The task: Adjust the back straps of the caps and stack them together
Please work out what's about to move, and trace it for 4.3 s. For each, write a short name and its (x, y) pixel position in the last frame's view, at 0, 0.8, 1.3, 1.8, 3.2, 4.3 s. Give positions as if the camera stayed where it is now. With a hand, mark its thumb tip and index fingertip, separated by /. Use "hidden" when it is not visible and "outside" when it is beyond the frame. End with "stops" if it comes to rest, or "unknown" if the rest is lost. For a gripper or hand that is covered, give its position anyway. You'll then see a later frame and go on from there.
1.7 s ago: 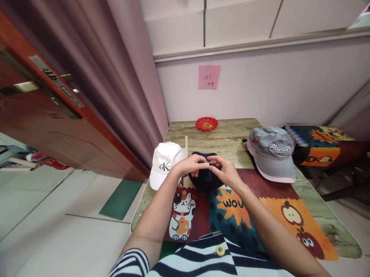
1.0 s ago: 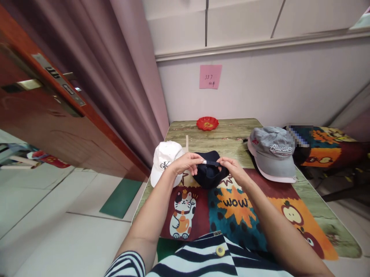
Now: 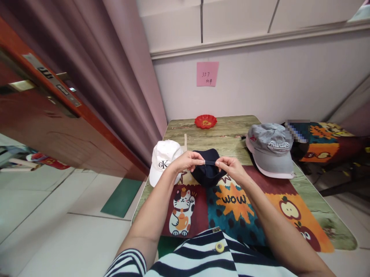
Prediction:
navy blue cap: (208, 169) (212, 179) (208, 183) (208, 163) hidden (276, 144)
left hand: (207, 164)/(204, 164) (200, 157)/(198, 164) unknown
right hand: (215, 162)/(217, 168) (230, 170)/(229, 169) (226, 158)/(220, 159) (228, 183)/(225, 178) unknown

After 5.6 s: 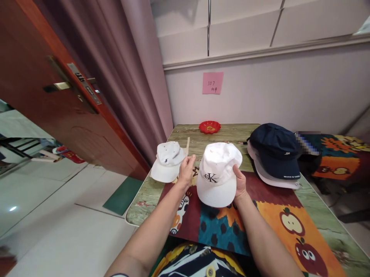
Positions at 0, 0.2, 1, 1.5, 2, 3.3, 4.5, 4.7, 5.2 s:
left hand: (197, 155)/(199, 162) (194, 158)/(209, 166) (200, 146)/(203, 150) (205, 158)/(203, 158) (213, 169)/(211, 165) (205, 163)/(209, 157) (206, 163)/(205, 160) stops
right hand: (233, 164)/(218, 163) (235, 164)/(219, 162) (241, 162)/(232, 157) (237, 163)/(234, 164) (217, 190)/(213, 176) (225, 156)/(226, 161) (214, 161)/(215, 165) stops

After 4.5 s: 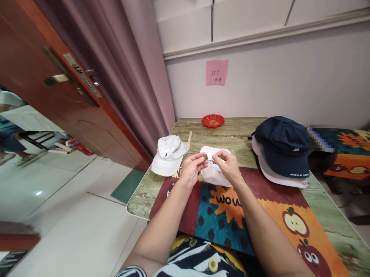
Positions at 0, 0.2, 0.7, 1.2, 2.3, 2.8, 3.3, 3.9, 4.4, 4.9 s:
left hand: (205, 158)/(204, 155) (206, 158)/(204, 155) (207, 157)/(205, 156) (209, 157)/(207, 157) (214, 161)/(210, 160) (210, 159)/(206, 159) (209, 161)/(210, 156) (212, 162)/(211, 157) (213, 162)/(213, 164) (205, 143)/(204, 147)
right hand: (214, 157)/(215, 160) (214, 157)/(215, 161) (213, 158)/(215, 162) (214, 160)/(216, 164) (215, 161)/(216, 165) (224, 157)/(221, 164) (217, 164)/(219, 167) (216, 163)/(217, 167) (217, 163)/(218, 167) (241, 146)/(233, 149)

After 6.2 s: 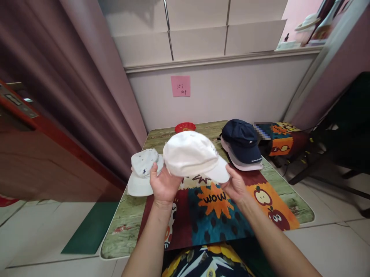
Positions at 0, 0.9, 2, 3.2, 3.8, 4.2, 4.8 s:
white cap with CK logo: (193, 156) (243, 137) (245, 140) stops
off-white cap with small dark logo: (143, 171) (143, 171) (143, 171) (180, 138) (193, 170) (195, 173) (194, 167)
left hand: (157, 162)/(170, 153) (187, 182)/(189, 180) (175, 177)/(174, 177) (169, 131)/(168, 133) (191, 190)/(190, 189) (184, 167)/(182, 165) (181, 161)/(178, 159)
right hand: (224, 165)/(221, 160) (252, 155)/(254, 160) (191, 166)/(195, 174) (205, 156)/(196, 157) (205, 159)/(202, 157) (198, 156)/(200, 158) (207, 156)/(205, 154)

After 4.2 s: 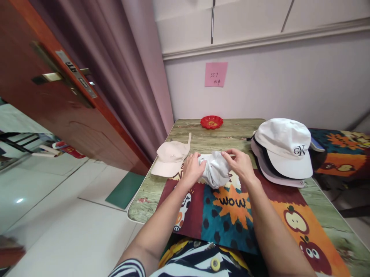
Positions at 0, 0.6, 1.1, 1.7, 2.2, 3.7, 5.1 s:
off-white cap with small dark logo: (214, 169) (215, 164) (213, 161) (212, 161) (210, 163) (202, 163) (206, 164)
left hand: (204, 161)/(202, 158) (203, 155)/(200, 152) (203, 146)/(201, 147) (209, 150)/(210, 144) (208, 151)/(209, 148) (200, 145)/(201, 146) (200, 146)/(201, 149)
right hand: (222, 153)/(223, 156) (233, 155)/(231, 152) (236, 142)/(231, 145) (222, 141)/(221, 148) (220, 140)/(222, 149) (206, 150)/(206, 157) (206, 151)/(209, 158)

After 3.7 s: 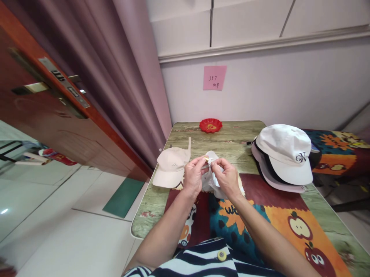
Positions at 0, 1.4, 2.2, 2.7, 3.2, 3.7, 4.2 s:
left hand: (208, 158)/(207, 157) (207, 160)/(207, 161) (210, 161)/(207, 164) (209, 160)/(206, 162) (212, 167)/(209, 167) (213, 166)/(211, 167) (217, 166)/(213, 168)
right hand: (213, 163)/(213, 169) (213, 163)/(216, 169) (215, 167)/(218, 172) (221, 163)/(220, 163) (221, 169)/(221, 165) (217, 170)/(215, 164) (215, 170)/(214, 164)

